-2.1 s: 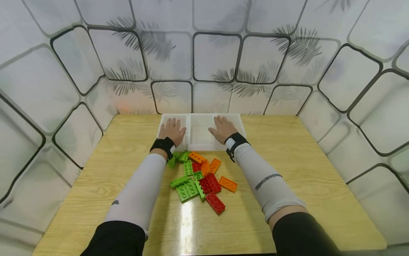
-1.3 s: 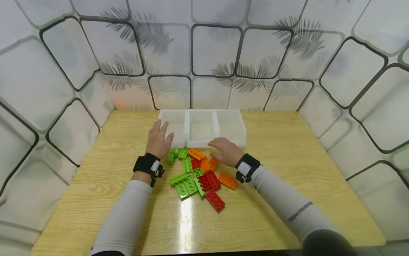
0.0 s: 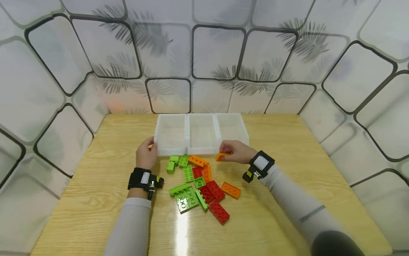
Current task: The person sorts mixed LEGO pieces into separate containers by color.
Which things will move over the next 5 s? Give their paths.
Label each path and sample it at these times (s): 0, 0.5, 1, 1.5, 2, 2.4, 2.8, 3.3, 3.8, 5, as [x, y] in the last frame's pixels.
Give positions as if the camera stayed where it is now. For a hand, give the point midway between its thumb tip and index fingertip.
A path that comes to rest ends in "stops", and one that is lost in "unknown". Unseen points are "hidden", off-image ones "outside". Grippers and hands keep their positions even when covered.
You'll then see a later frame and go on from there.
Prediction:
orange LEGO brick: [222, 156] [226, 129] [227, 131] [227, 134] [228, 138] stops
orange LEGO brick: [198, 161] [198, 161] [198, 161] [198, 161] [198, 161] [197, 161] [199, 161] [216, 133] [225, 137] [227, 142]
right hand: [219, 156] [225, 129] [218, 138] [221, 134] [204, 148] [199, 164] [200, 162] [214, 132] [223, 137] [196, 154]

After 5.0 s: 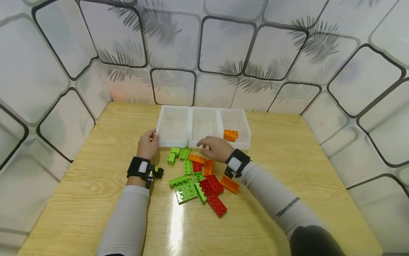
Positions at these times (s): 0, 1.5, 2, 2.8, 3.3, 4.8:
flat green LEGO plate: [185, 153] [195, 128] hidden hidden [205, 137] [205, 137]
small green LEGO brick: [175, 151] [175, 151] [175, 151] [175, 151] [175, 151] [202, 124]
right hand: [198, 148] [192, 128] [197, 130] [188, 133] [166, 163] [198, 132]

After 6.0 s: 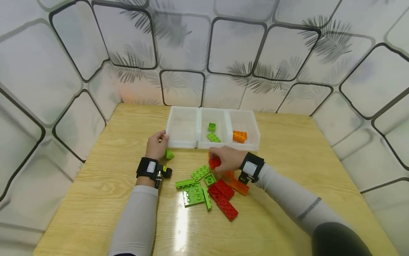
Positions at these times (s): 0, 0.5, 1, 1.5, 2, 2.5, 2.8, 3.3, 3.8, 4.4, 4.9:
small red LEGO brick: [215, 162] [193, 141] [190, 140] [186, 139] [183, 138] stops
green LEGO brick: [169, 154] [169, 154] [169, 154] [169, 154] [169, 154] [169, 154] [169, 154] [169, 154] [167, 152] [176, 146] hidden
left hand: [167, 132] [168, 133] [169, 133] [168, 133] [168, 133] [168, 133] [168, 133] [164, 137] [170, 149] [180, 144] [219, 128]
right hand: [211, 165] [192, 144] [177, 137] [176, 139] [180, 138] [211, 128] [244, 128] [261, 131] [258, 129] stops

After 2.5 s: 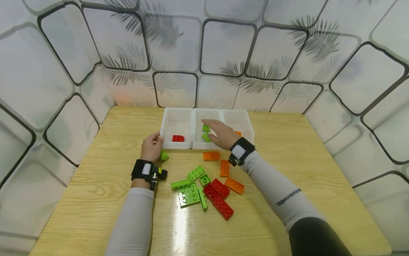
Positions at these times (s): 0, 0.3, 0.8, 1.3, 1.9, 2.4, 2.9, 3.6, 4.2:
green LEGO brick: [164, 156] [164, 156] [164, 156] [162, 153] [170, 147] hidden hidden [206, 140] [206, 140]
left hand: [162, 134] [162, 134] [159, 139] [165, 151] [174, 145] [213, 128] [217, 136] [215, 160] [212, 166]
right hand: [205, 128] [237, 128] [254, 130] [251, 128] stops

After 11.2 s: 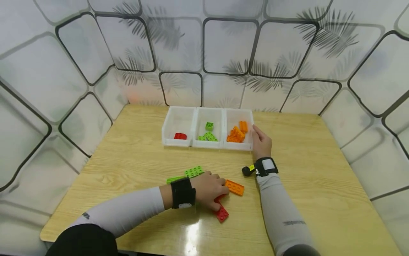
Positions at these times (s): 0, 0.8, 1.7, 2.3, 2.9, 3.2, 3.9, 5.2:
red LEGO brick: [220, 197] [225, 182] [199, 145] [188, 128] [182, 128] stops
small square green LEGO plate: [202, 177] [202, 177] [202, 177] [202, 177] [202, 177] [202, 177] [205, 165] hidden
left hand: [223, 200] [226, 186] [183, 121] [188, 126] [187, 124] [197, 147] [209, 165] [215, 130]

